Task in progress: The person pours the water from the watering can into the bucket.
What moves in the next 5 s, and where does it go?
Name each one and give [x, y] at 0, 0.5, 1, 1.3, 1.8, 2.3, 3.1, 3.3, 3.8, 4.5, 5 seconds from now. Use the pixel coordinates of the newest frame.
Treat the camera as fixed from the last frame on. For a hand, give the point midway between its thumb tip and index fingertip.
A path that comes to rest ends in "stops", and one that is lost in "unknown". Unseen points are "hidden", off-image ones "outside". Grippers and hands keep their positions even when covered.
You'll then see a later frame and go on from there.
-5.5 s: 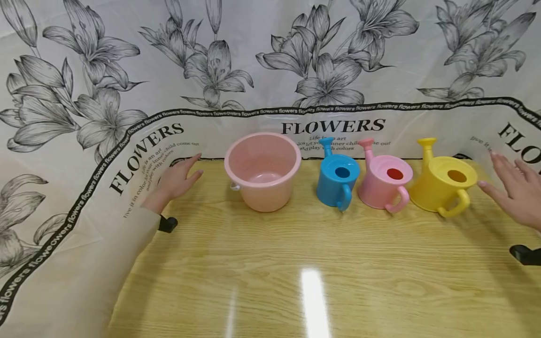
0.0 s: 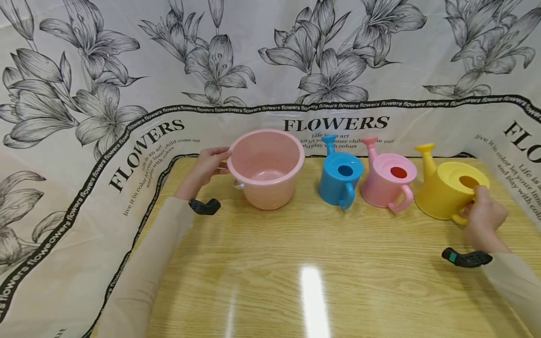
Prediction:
yellow watering can: hidden hidden hidden [471, 177] [469, 173] [459, 171] [420, 164] [409, 163] [387, 161] [364, 154] [354, 152]

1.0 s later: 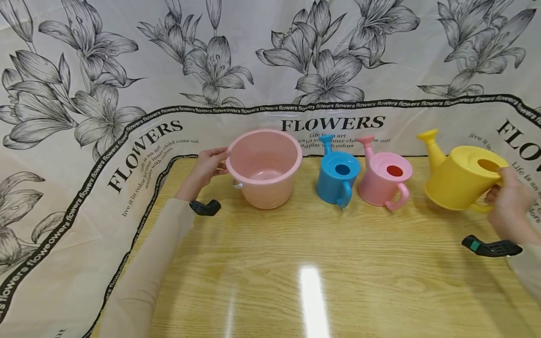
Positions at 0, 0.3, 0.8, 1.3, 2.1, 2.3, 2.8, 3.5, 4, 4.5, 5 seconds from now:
yellow watering can: hidden [465, 175] [463, 171] [453, 169] [415, 163] [404, 161] [382, 159] [360, 153] [351, 152] [344, 151] [339, 151]

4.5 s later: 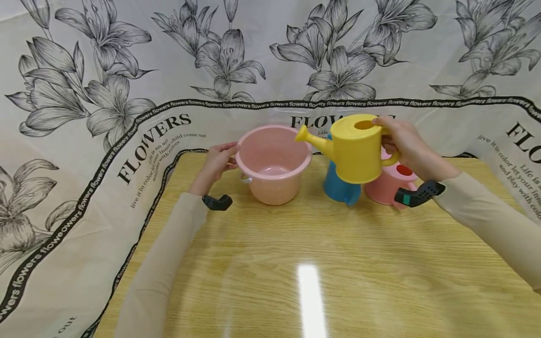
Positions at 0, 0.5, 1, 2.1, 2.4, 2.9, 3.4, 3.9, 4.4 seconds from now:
yellow watering can: [357, 148] [351, 149] [346, 149] [345, 149] [346, 148] [345, 145] [345, 142] stops
right hand: [381, 126] [377, 127] [371, 128] [371, 128] [371, 126] [368, 121] [365, 118] [365, 116] [360, 116]

